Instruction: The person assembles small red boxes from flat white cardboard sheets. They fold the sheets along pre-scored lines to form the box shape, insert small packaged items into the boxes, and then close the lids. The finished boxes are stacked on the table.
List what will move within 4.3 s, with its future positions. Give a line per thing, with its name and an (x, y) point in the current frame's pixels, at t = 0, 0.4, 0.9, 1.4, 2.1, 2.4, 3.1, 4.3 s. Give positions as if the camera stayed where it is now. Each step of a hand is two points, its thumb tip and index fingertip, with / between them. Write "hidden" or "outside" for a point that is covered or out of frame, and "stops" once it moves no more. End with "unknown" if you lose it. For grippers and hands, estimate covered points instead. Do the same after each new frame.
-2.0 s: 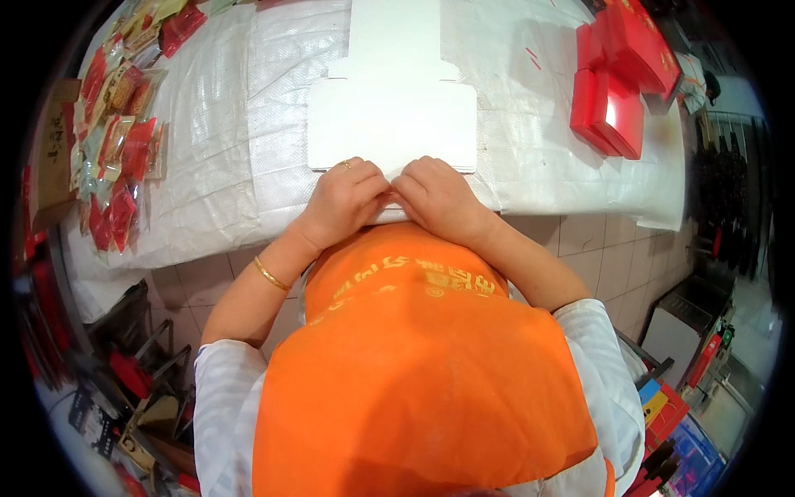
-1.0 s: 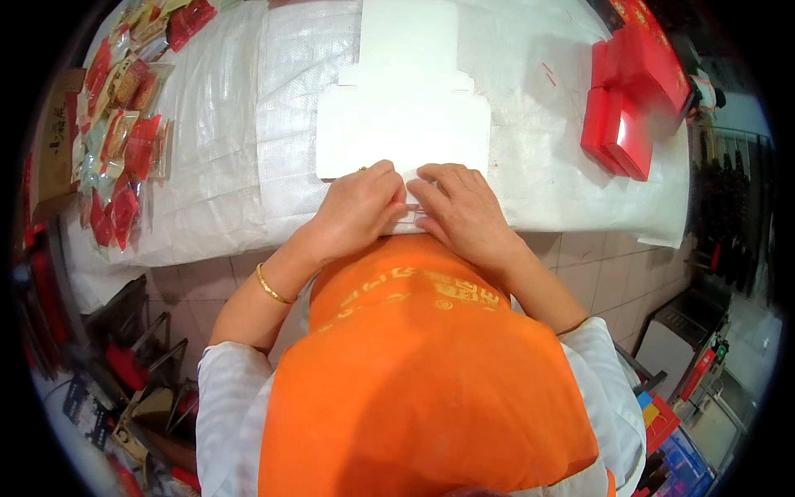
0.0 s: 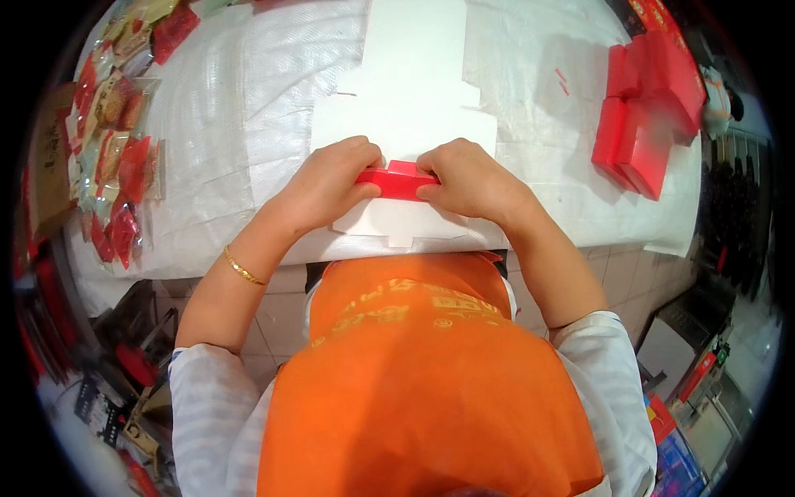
white and red cardboard box blank: (405, 122) (410, 120) (408, 122) (405, 141) (405, 141) (405, 141) (405, 113) (382, 130)
left hand: (375, 191)/(372, 173) (354, 190)/(352, 178) (339, 197)/(348, 188) (335, 224)/(339, 223) (352, 225)/(348, 226) (353, 222)/(351, 221) (347, 203)/(376, 161) (386, 184)/(387, 165)
right hand: (426, 194)/(427, 187) (447, 197)/(454, 192) (460, 206)/(455, 196) (469, 228)/(460, 227) (445, 227)/(449, 230) (452, 224)/(451, 226) (435, 211)/(436, 210) (437, 193)/(439, 180)

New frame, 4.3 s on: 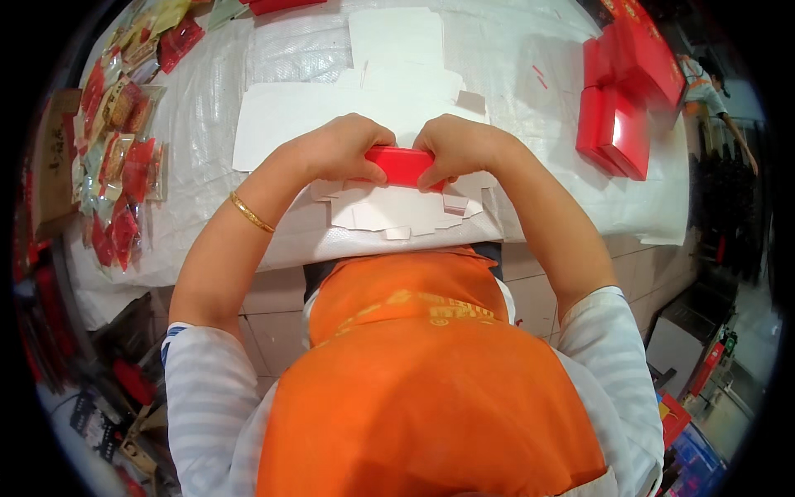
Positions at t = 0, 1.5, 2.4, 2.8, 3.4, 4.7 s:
white and red cardboard box blank: (373, 128) (368, 150) (369, 148) (370, 145) (369, 139) (371, 146)
left hand: (379, 179)/(379, 162) (334, 232)/(340, 212) (340, 222)/(361, 198) (360, 201)/(355, 185) (352, 210)/(359, 191) (363, 217)/(357, 209)
right hand: (428, 186)/(429, 174) (420, 236)/(410, 213) (416, 228)/(413, 204) (412, 200)/(422, 194) (407, 215)/(413, 200) (404, 222)/(416, 214)

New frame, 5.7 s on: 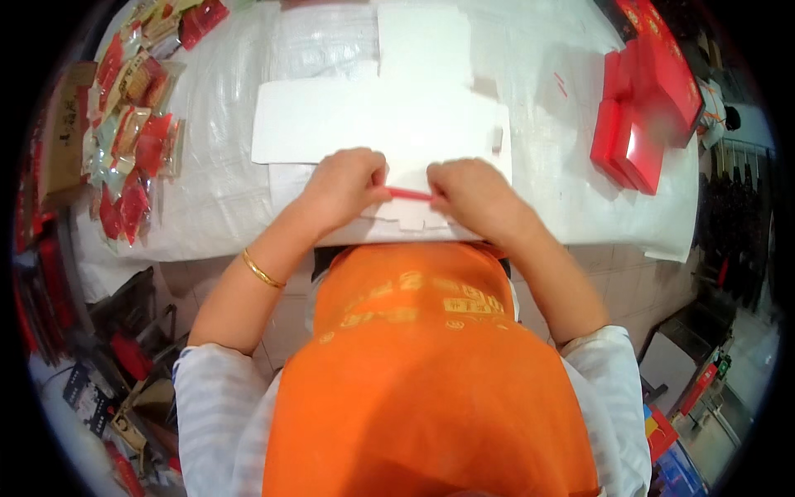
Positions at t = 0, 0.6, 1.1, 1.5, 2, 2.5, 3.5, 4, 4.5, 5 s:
white and red cardboard box blank: (388, 127) (380, 127) (383, 126) (387, 126) (391, 126) (388, 125) (412, 134) (433, 131) (441, 132) (440, 138)
left hand: (386, 191)/(370, 183) (371, 198)/(367, 166) (364, 188)/(361, 163) (365, 186)/(371, 168) (368, 167)/(366, 158) (373, 173)/(369, 151) (324, 205)/(337, 179) (405, 260)/(419, 231) (389, 174)/(415, 161) (395, 167)/(415, 158)
right hand: (436, 195)/(443, 186) (457, 182)/(461, 167) (464, 181)/(469, 165) (468, 182)/(470, 164) (400, 198)/(405, 168) (401, 193)/(404, 178) (483, 186)/(476, 181) (461, 184)/(450, 155) (460, 186)/(450, 162) (461, 189)/(452, 168)

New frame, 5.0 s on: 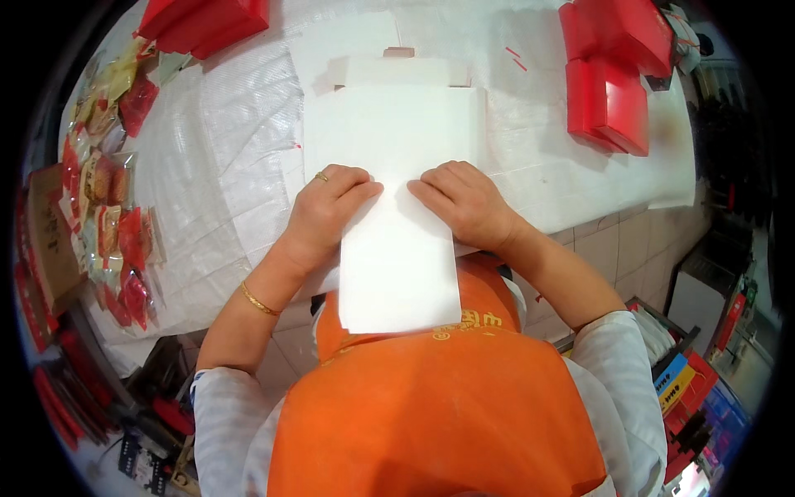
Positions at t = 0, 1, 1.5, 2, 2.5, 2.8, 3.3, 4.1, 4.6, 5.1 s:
white and red cardboard box blank: (397, 159) (404, 118) (393, 157) (395, 154) (394, 135) (393, 125) (395, 121) (389, 141) (385, 145) (375, 126)
left hand: (360, 202)/(376, 188) (368, 169)/(357, 150) (365, 237)/(375, 224) (361, 236)/(369, 219) (369, 215)/(374, 190) (375, 182)/(350, 164) (367, 184)/(360, 164) (369, 297)/(380, 273) (386, 301)/(391, 283) (382, 285)/(385, 263)
right hand: (433, 206)/(417, 188) (427, 172)/(426, 144) (436, 231)/(422, 220) (442, 233)/(425, 216) (444, 209)/(427, 183) (427, 177)/(440, 147) (436, 178)/(432, 154) (449, 282)/(437, 270) (446, 289)/(437, 276) (441, 273)/(431, 252)

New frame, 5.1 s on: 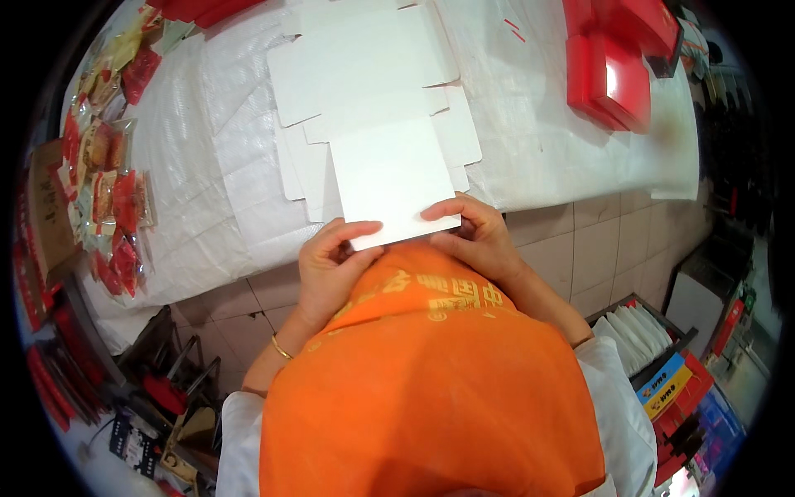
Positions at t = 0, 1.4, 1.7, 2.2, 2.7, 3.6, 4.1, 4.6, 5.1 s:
white and red cardboard box blank: (370, 89) (366, 82) (367, 80) (367, 78) (363, 75) (341, 66) (331, 90) (355, 106) (360, 116)
left hand: (372, 252)/(375, 228) (366, 224)/(367, 209) (379, 224)/(379, 214) (368, 213)/(366, 208) (355, 216)/(350, 207) (376, 209)/(363, 206) (280, 156)/(297, 127) (335, 184)/(343, 161) (306, 190)/(316, 167)
right hand: (433, 240)/(423, 216) (427, 223)/(417, 213) (420, 217)/(417, 210) (416, 205)/(426, 203) (430, 199)/(439, 198) (402, 197)/(373, 163) (482, 167)/(442, 155) (415, 182)/(387, 152) (377, 180)/(363, 169)

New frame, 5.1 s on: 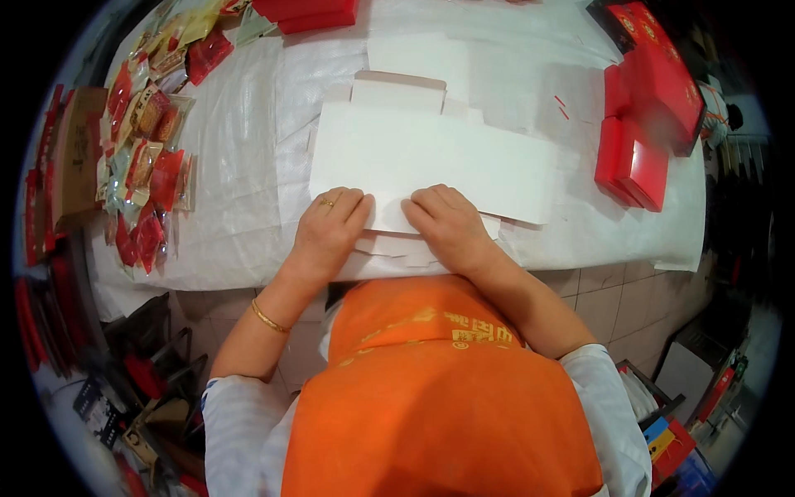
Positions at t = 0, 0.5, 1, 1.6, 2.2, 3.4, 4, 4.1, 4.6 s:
left hand: (353, 217)/(368, 199) (365, 227)/(380, 212) (377, 203)/(371, 184) (374, 229)/(394, 204) (373, 245)/(380, 233) (371, 220)/(365, 215) (377, 220)/(373, 212) (366, 220)/(365, 215) (412, 217)/(409, 205)
right hand: (419, 222)/(410, 210) (428, 223)/(413, 206) (420, 195)/(426, 187) (426, 230)/(414, 215) (427, 236)/(419, 229) (426, 214)/(433, 216) (411, 221)/(430, 207) (415, 218)/(432, 206) (450, 194)/(452, 177)

